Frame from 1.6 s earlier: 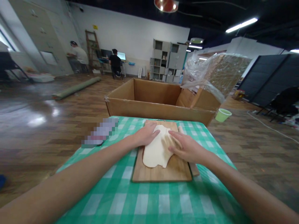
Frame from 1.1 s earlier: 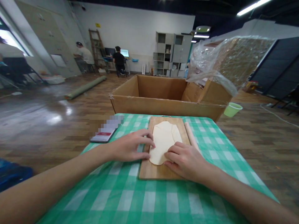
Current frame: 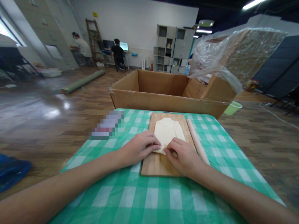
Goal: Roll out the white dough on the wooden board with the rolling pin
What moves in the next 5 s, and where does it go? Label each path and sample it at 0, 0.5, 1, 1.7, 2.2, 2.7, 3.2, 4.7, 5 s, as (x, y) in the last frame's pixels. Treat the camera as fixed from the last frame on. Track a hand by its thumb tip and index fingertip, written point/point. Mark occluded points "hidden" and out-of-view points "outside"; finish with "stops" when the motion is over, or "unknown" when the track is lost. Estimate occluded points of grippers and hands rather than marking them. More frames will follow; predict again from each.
white dough sheet: (169, 134) (169, 133) (169, 134) (169, 138) (169, 138) (169, 138) (169, 138) (168, 140) (167, 141)
wooden rolling pin: (197, 141) (197, 141) (197, 141) (197, 141) (204, 139) (170, 112) (171, 108) (171, 104) (165, 113)
left hand: (159, 147)/(160, 151) (158, 146)/(158, 147) (153, 174)/(162, 155) (156, 153)/(159, 143) (159, 142)/(160, 139) (153, 105)/(154, 106) (159, 109)/(158, 110) (163, 122)/(169, 120) (164, 123)/(166, 124)
right hand: (166, 150)/(169, 156) (163, 165)/(159, 150) (161, 186)/(158, 152) (196, 146)/(200, 140) (203, 148)/(209, 158) (182, 120)/(183, 120) (179, 114)/(183, 117) (177, 123)/(171, 122) (179, 126)/(170, 125)

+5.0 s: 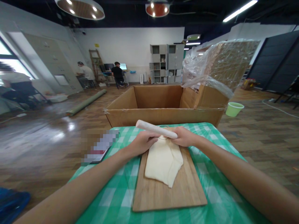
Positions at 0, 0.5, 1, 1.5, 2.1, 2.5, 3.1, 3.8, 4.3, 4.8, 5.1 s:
wooden rolling pin: (157, 129) (162, 120) (162, 132) (164, 134) (163, 136) (164, 139) (162, 145) (163, 160) (166, 146) (166, 171) (167, 176)
left hand: (158, 139)/(161, 139) (147, 125)/(150, 127) (158, 128)/(155, 133) (155, 127)/(154, 130) (154, 132)/(153, 134) (155, 139)/(154, 140) (157, 154)/(154, 139) (156, 171)/(156, 157) (159, 139)/(160, 137) (165, 180)/(157, 155) (166, 190)/(158, 161)
right hand: (175, 141)/(165, 140) (178, 129)/(177, 130) (168, 128)/(173, 132) (173, 128)/(176, 132) (173, 131)/(175, 133) (172, 136)/(173, 137) (173, 154)/(172, 139) (178, 185)/(176, 154) (172, 140)/(171, 140) (180, 198)/(180, 160) (184, 209)/(181, 167)

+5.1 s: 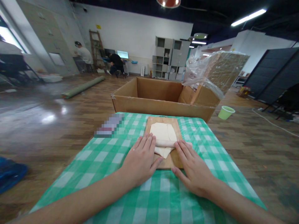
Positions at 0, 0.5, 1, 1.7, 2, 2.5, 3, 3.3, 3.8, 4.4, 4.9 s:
wooden rolling pin: (165, 143) (165, 133) (165, 154) (163, 146) (178, 124) (168, 126) (158, 127) (158, 130) (158, 146) (162, 141) (161, 132)
left hand: (162, 156)/(157, 138) (162, 129)/(160, 128) (158, 153)/(156, 154) (154, 143)/(157, 141) (168, 158)/(164, 153) (164, 140)/(162, 143) (160, 160)/(167, 152) (159, 162)/(165, 148) (148, 139)/(150, 130) (158, 131)/(157, 125) (158, 117)/(156, 117)
right hand: (173, 167)/(174, 143) (172, 130)/(171, 128) (175, 158)/(172, 148) (170, 153)/(176, 152) (183, 135)/(187, 143) (169, 145)/(173, 144) (163, 144)/(169, 146) (166, 136)/(172, 144) (167, 138)/(171, 144) (170, 132)/(175, 140) (168, 124)/(167, 124)

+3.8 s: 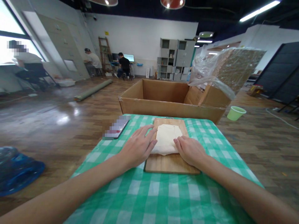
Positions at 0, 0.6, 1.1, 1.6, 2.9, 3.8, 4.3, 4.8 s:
wooden rolling pin: (165, 149) (169, 144) (168, 134) (170, 141) (168, 139) (169, 130) (168, 128) (167, 124)
left hand: (154, 141)/(157, 133) (164, 133)/(164, 127) (164, 119)/(162, 118) (166, 135)/(163, 125) (166, 132)/(163, 124) (165, 113)/(162, 113) (164, 116)/(164, 117) (164, 115)/(161, 115)
right hand: (175, 140)/(178, 147) (177, 135)/(183, 143) (174, 126)/(174, 125) (175, 137)/(174, 129) (173, 133)/(174, 129) (172, 119)/(171, 117) (171, 125)/(171, 125) (171, 120)/(169, 118)

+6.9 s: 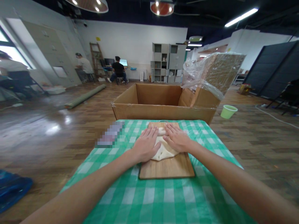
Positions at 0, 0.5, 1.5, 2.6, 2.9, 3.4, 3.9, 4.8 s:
wooden rolling pin: (162, 133) (164, 136) (164, 126) (163, 128) (163, 129) (165, 131) (166, 134) (164, 135)
left hand: (160, 143)/(159, 131) (160, 136)/(159, 136) (156, 124)/(155, 125) (158, 130)/(159, 125) (159, 132)/(159, 129) (155, 137)/(161, 131) (153, 142)/(161, 134) (163, 133)/(163, 133)
right hand: (164, 137)/(164, 128) (171, 133)/(168, 129) (173, 124)/(174, 125) (170, 127)/(168, 127) (170, 129)/(169, 127) (175, 138)/(171, 130) (172, 126)/(174, 131) (168, 135)/(166, 132)

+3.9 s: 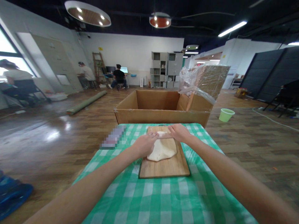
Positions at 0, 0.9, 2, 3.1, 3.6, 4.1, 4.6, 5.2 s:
white dough sheet: (162, 146) (162, 149) (162, 144) (160, 142) (160, 142) (160, 142) (160, 142) (159, 140)
wooden rolling pin: (164, 136) (163, 137) (165, 149) (165, 163) (165, 161) (164, 159) (162, 156) (162, 150)
left hand: (152, 143)/(159, 136) (161, 135)/(161, 135) (162, 161)/(165, 147) (153, 167)/(152, 167) (157, 163)/(157, 152) (160, 156)/(158, 154) (154, 161)/(152, 161) (157, 148)/(154, 151)
right hand: (169, 128)/(171, 134) (165, 137)/(164, 135) (168, 172)/(167, 148) (176, 159)/(180, 165) (173, 151)/(172, 149) (165, 163)/(165, 146) (168, 160)/(174, 156) (168, 144)/(171, 149)

